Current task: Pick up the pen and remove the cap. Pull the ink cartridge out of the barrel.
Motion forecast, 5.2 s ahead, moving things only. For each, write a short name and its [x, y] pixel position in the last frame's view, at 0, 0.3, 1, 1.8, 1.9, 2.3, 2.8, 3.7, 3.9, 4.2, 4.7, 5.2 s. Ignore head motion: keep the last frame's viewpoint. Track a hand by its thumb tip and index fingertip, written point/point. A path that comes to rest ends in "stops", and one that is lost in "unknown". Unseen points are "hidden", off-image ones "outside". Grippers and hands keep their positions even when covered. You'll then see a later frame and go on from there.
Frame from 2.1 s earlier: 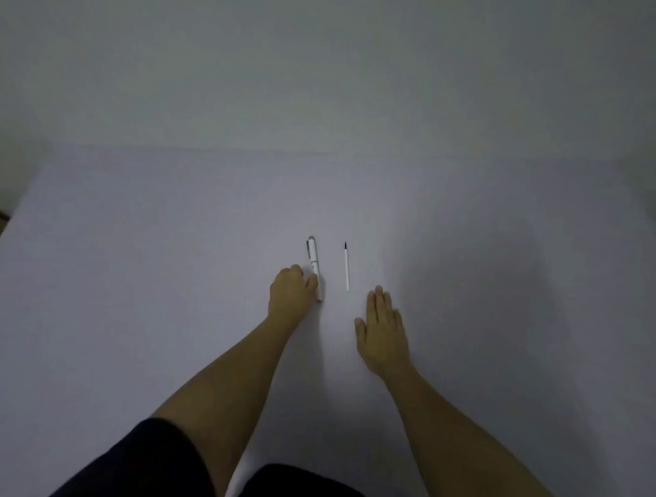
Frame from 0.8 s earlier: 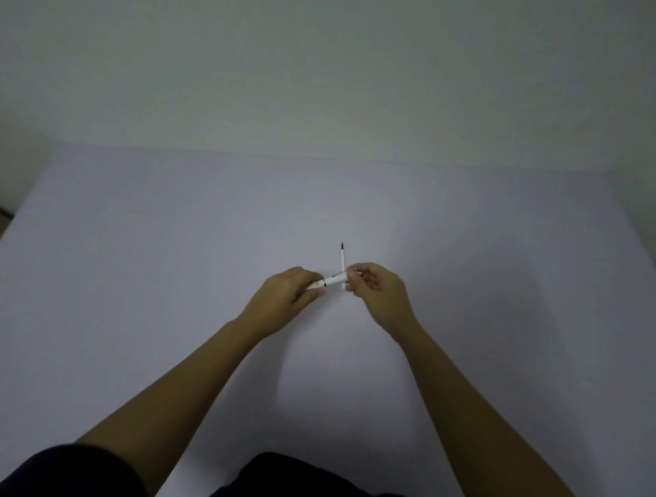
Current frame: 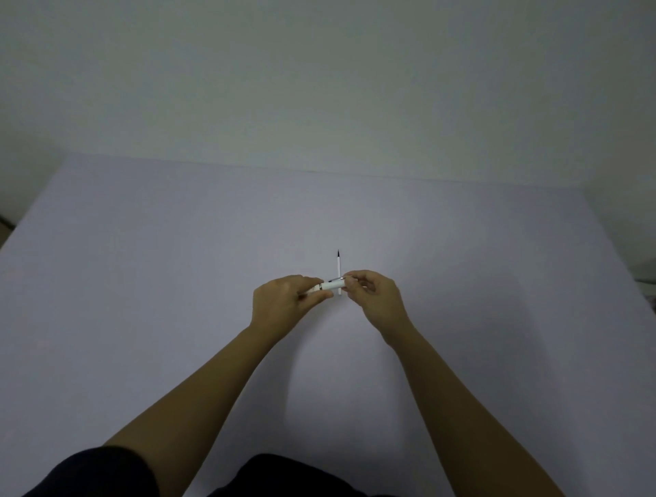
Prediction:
white pen barrel: [311, 291] [310, 289] [292, 282] [313, 284] [318, 282] [319, 281] [322, 281] [325, 268] stops
white pen cap with clip: [333, 284] [336, 281] [359, 304] stops
tapered metal pen tip section: hidden [320, 286] [308, 271] [332, 278] [334, 278] [341, 273] [339, 278] [350, 260] [351, 261] [349, 265] [352, 257] [351, 262]
left hand: [330, 290]/[322, 280] [333, 295]/[319, 278] [303, 278]/[301, 279] [316, 283]/[313, 289] [320, 281]/[321, 282] [319, 279]/[320, 290] [323, 280]/[314, 295] [327, 267]/[318, 282] [328, 268]/[317, 283] [327, 268]/[316, 283] [327, 265]/[322, 277] [329, 269]/[322, 283]
right hand: [349, 278]/[343, 277] [350, 274]/[345, 272] [362, 292]/[367, 290] [343, 270]/[338, 273] [338, 276]/[336, 287] [334, 283]/[332, 269] [344, 275]/[340, 273] [346, 266]/[345, 250] [346, 265]/[344, 257] [348, 254]/[351, 260] [347, 254]/[348, 238] [349, 246]/[353, 253]

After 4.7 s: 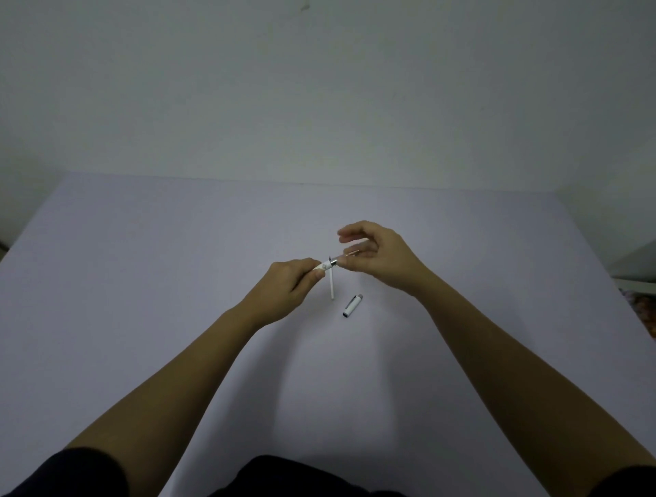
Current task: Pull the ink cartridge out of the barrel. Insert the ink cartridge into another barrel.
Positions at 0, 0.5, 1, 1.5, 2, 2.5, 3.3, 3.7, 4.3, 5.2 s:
white pen barrel: [320, 267] [321, 270] [312, 279] [306, 276] [303, 277] [320, 270] [299, 264] [299, 261] [289, 260] [296, 246]
tapered metal pen tip section: [342, 257] [342, 262] [353, 229] [365, 311] stops
black and yellow ink cartridge: hidden hidden [324, 264] [316, 262] [314, 263] [331, 257] [344, 272] [344, 275] [342, 275] [338, 274]
white ink cartridge: [331, 279] [331, 279] [331, 279] [331, 279] [331, 279] [331, 279] [331, 279] [331, 279] [326, 279] [331, 219]
left hand: [320, 267]/[315, 279] [322, 271]/[316, 284] [312, 278]/[325, 277] [307, 276]/[317, 276] [304, 277]/[312, 277] [322, 270]/[330, 272] [301, 265]/[306, 266] [302, 262]/[308, 263] [291, 260]/[296, 261] [299, 247]/[304, 249]
right hand: [338, 256]/[338, 241] [339, 248]/[344, 255] [355, 222]/[362, 221] [365, 304]/[374, 304] [364, 305]/[375, 308] [339, 259]/[334, 256] [340, 257]/[345, 260] [339, 259]/[345, 262] [325, 271]/[329, 270] [338, 209]/[339, 209]

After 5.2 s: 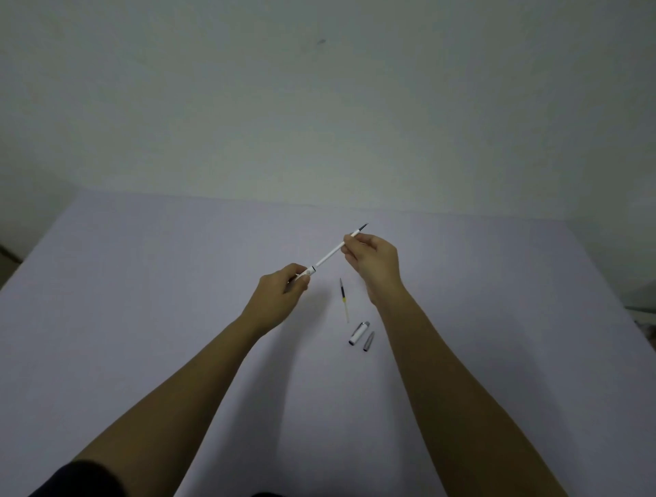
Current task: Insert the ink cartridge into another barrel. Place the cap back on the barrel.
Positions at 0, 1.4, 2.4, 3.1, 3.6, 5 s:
white pen barrel: [303, 274] [314, 260] [308, 268] stops
tapered metal pen tip section: [368, 341] [368, 341] [373, 340] [362, 246] [354, 247] [336, 260]
white ink cartridge: [339, 247] [333, 246] [325, 256] [330, 260] [332, 260] hidden
left hand: [306, 275]/[311, 277] [314, 259]/[320, 262] [305, 270]/[310, 273] [308, 272]/[315, 274] [310, 272]/[318, 275] [308, 269]/[316, 270]
right hand: [346, 238]/[347, 237] [343, 235]/[336, 244] [375, 332]/[379, 330] [368, 238]/[371, 237] [363, 238]/[366, 237] [338, 250]/[338, 245]

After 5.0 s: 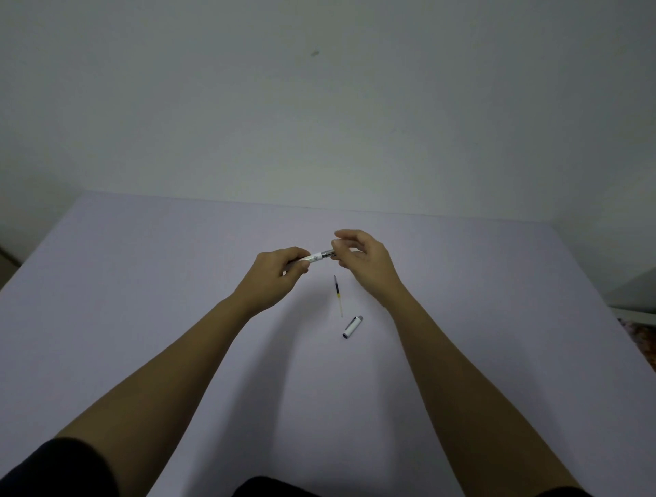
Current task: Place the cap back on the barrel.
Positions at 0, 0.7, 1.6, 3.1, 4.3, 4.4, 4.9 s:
right hand: [332, 243]/[333, 239] [333, 246]/[332, 240] [335, 248]/[333, 251] [335, 247]/[332, 247] [337, 247]/[333, 248] [338, 240]/[334, 248] [366, 269]/[365, 281]

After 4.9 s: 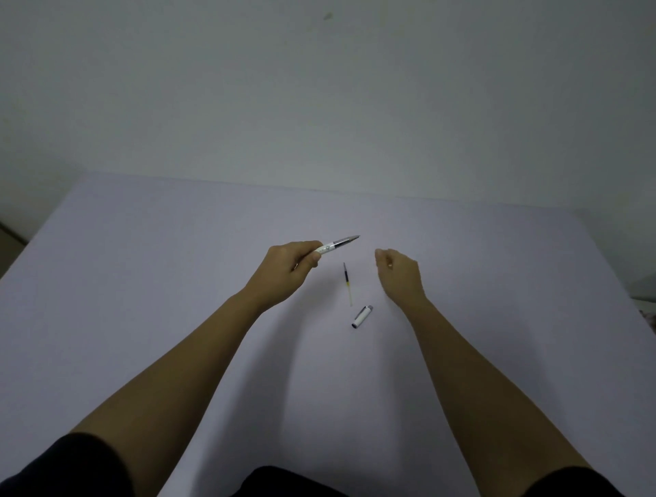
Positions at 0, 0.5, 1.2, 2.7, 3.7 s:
white pen barrel: [319, 251] [317, 251] [316, 249] [322, 278] [317, 286]
white pen cap with clip: [362, 317] [365, 315] [370, 229] [333, 257] [320, 263]
left hand: [316, 252]/[323, 262] [314, 251]/[320, 260] [310, 250]/[317, 257] [322, 282]/[308, 299] [320, 287]/[311, 294]
right hand: [379, 256]/[377, 269] [365, 307]/[373, 308] [374, 224]/[376, 222] [367, 278]/[369, 272] [359, 309]/[367, 290]

